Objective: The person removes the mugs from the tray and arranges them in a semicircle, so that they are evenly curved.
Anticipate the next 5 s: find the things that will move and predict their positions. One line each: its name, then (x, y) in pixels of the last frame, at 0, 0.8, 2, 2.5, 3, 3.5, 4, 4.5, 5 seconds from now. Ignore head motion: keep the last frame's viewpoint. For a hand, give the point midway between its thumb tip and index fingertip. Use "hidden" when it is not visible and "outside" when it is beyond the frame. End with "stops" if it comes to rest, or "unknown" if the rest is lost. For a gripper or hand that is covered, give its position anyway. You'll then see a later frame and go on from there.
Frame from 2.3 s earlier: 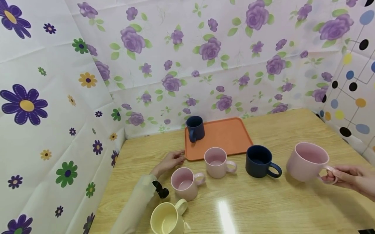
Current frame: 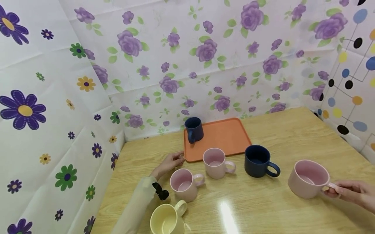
wide pink mug: (308, 179) (306, 174) (296, 167) stops
right hand: (325, 187) (322, 181) (287, 142) (259, 141) (219, 140) (193, 132) (188, 138) (188, 135) (194, 133)

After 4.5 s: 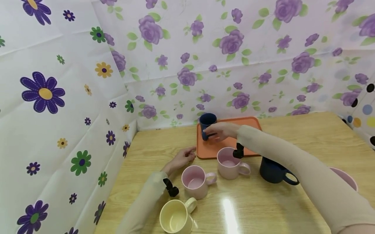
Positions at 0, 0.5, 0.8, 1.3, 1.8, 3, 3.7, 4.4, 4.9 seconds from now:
tall navy blue mug: (208, 125) (212, 126) (213, 125) (214, 125) (212, 123) (224, 121) (248, 121) (274, 137) (282, 147)
right hand: (202, 131) (209, 130) (213, 128) (214, 126) (214, 125) (232, 124) (258, 129) (292, 148) (301, 160)

